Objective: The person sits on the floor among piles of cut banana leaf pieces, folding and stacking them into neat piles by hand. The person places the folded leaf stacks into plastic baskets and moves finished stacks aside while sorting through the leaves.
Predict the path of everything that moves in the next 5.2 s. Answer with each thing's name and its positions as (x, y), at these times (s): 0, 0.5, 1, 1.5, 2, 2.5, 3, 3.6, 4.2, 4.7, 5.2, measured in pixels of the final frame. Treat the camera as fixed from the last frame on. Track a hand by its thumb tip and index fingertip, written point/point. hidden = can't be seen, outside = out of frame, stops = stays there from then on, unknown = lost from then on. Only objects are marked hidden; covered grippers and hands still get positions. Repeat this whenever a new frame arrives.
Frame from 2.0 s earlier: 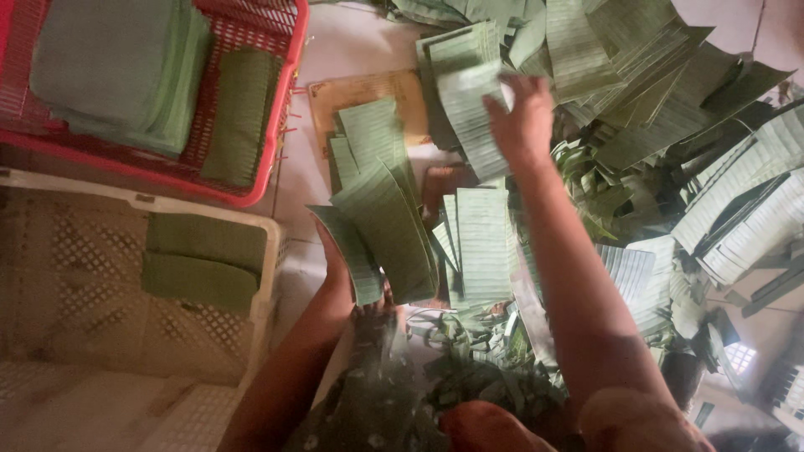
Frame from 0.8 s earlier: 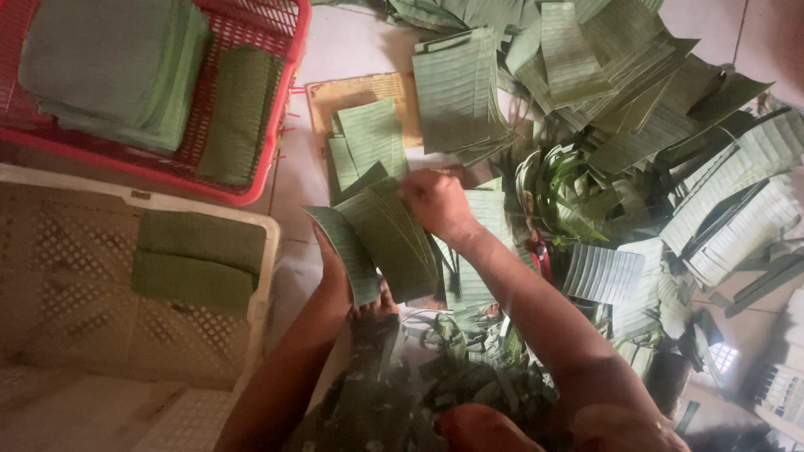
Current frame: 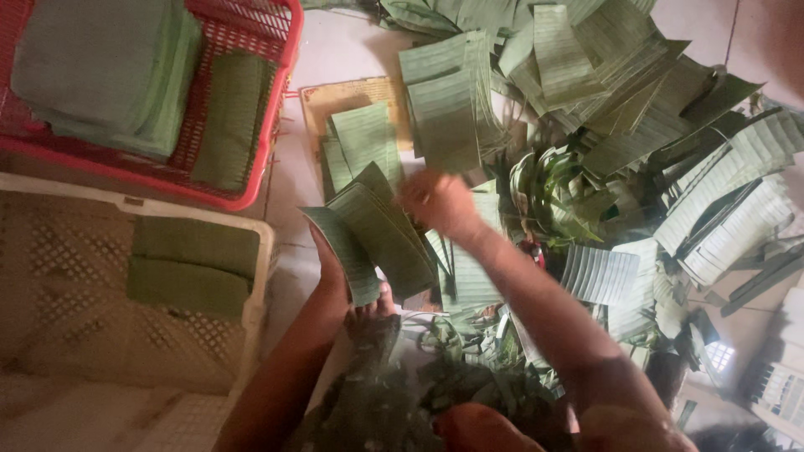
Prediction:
thin bunch of banana leaf strips: (374, 239) (378, 240) (375, 241) (377, 243) (392, 238) (412, 254) (383, 237) (383, 220) (351, 175) (333, 185) (333, 185)
small stack of banana leaf rectangles: (467, 266) (467, 266) (467, 266) (467, 266) (467, 266) (467, 266) (467, 266) (467, 266) (467, 266) (474, 246) (443, 228)
light green banana leaf rectangle: hidden (413, 224) (447, 198) (437, 216) (473, 203) hidden hidden hidden hidden hidden hidden
pale banana leaf rectangle: hidden hidden hidden hidden hidden (438, 241) (485, 234) (487, 245) (487, 245) hidden hidden
left hand: (308, 215)/(361, 205) (309, 222)/(361, 211) (303, 221)/(357, 208) (329, 214)/(367, 206) (372, 225)/(377, 214) (393, 233)/(402, 213) (360, 221)/(369, 206) (351, 208)/(350, 201) (308, 181)/(314, 174) (407, 252)/(404, 247) (416, 253)/(405, 243)
right hand: (405, 187)/(409, 188) (420, 200)/(426, 191) (476, 170)/(478, 170) (464, 195)/(471, 174) (499, 193)/(508, 177) (449, 213)/(465, 194) (509, 216)/(519, 200) (394, 226)/(404, 205) (355, 178)/(385, 140) (469, 236)/(504, 211) (430, 262)/(472, 236)

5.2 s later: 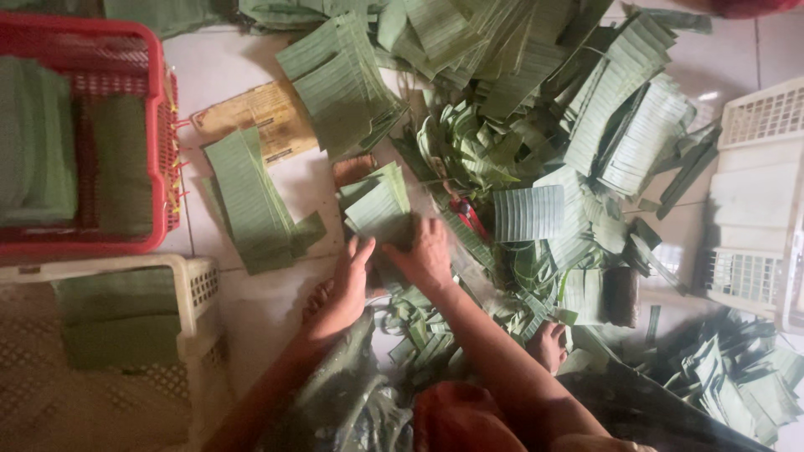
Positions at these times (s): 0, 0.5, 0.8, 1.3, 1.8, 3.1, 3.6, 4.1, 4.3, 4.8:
thick stack of banana leaf pieces: (648, 136) (648, 136) (648, 136) (648, 136) (648, 136) (627, 129) (637, 124) (701, 139) (659, 182) (685, 200)
left hand: (370, 244)/(361, 238) (341, 230)/(318, 213) (354, 213)/(354, 193) (470, 236)/(474, 188) (448, 216)/(442, 208) (513, 141)/(527, 110) (510, 145)/(526, 109) (509, 144)/(522, 109) (517, 143)/(526, 107) (579, 183)/(577, 172)
right hand: (388, 248)/(420, 212) (427, 259)/(426, 227) (595, 216)/(601, 170) (571, 215)/(571, 201) (504, 230)/(514, 206) (569, 132)/(586, 148) (579, 124)/(598, 133) (638, 185)/(659, 171) (632, 211)/(642, 206) (621, 222)/(643, 181)

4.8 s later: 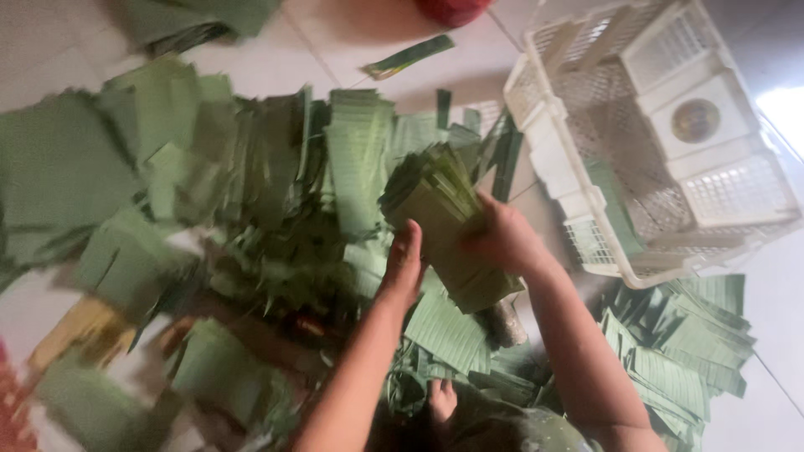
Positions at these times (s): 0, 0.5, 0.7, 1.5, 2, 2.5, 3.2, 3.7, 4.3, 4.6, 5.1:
thick stack of banana leaf pieces: (450, 226) (292, 361) (272, 393) (138, 448) outside (142, 428) (150, 420) (128, 432) (130, 444) outside (123, 449)
wide banana leaf piece: hidden hidden hidden hidden hidden hidden (38, 411) outside outside stops
narrow banana leaf strip: hidden hidden hidden hidden hidden hidden hidden (151, 361) outside outside outside
left hand: (415, 224)/(423, 208) (310, 293)/(340, 269) (287, 312)/(318, 284) (195, 329)/(209, 295) (184, 370)/(189, 344) (203, 351)/(219, 327) (215, 348)/(228, 324) (203, 350)/(214, 324) (202, 349)/(209, 323) (179, 367)/(184, 338) (199, 352)/(201, 324)
right hand: (464, 243)/(468, 194) (361, 397)/(311, 318) (338, 400)/(297, 354) (280, 345)/(259, 292) (165, 311)/(151, 296) (173, 268)/(164, 260) (224, 309)/(237, 299) (167, 251)/(174, 235) (121, 322)/(117, 309) (38, 374)/(42, 346) (199, 358)/(179, 327)

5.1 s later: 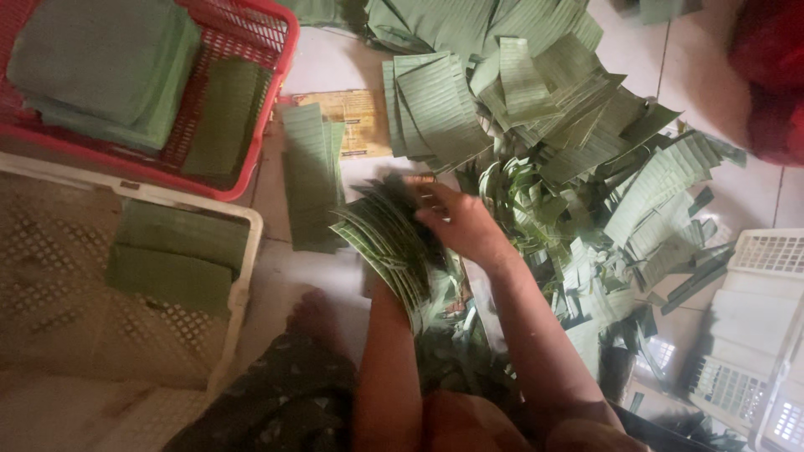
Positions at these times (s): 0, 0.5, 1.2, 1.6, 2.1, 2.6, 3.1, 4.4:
thick stack of banana leaf pieces: (387, 245) (382, 249) (384, 256) (383, 256) (373, 259) (347, 258) (326, 254) (327, 210)
curved banana leaf piece: (421, 213) (442, 190) (455, 114) stops
torn banana leaf piece: hidden hidden (366, 179) (358, 170) (357, 167) (349, 176) (430, 250) hidden
left hand: (384, 202)/(405, 185) (384, 200)/(404, 181) (385, 207)/(402, 187) (384, 209)/(400, 188) (376, 205)/(392, 179) (355, 201)/(368, 170) (324, 186)/(332, 174) (362, 172)/(388, 172)
right hand: (415, 215)/(415, 179) (445, 171)/(455, 150) (337, 206)/(337, 167) (322, 170)/(328, 137) (334, 176)/(321, 112) (336, 169)/(333, 143) (436, 233)/(433, 226) (431, 196)/(434, 185)

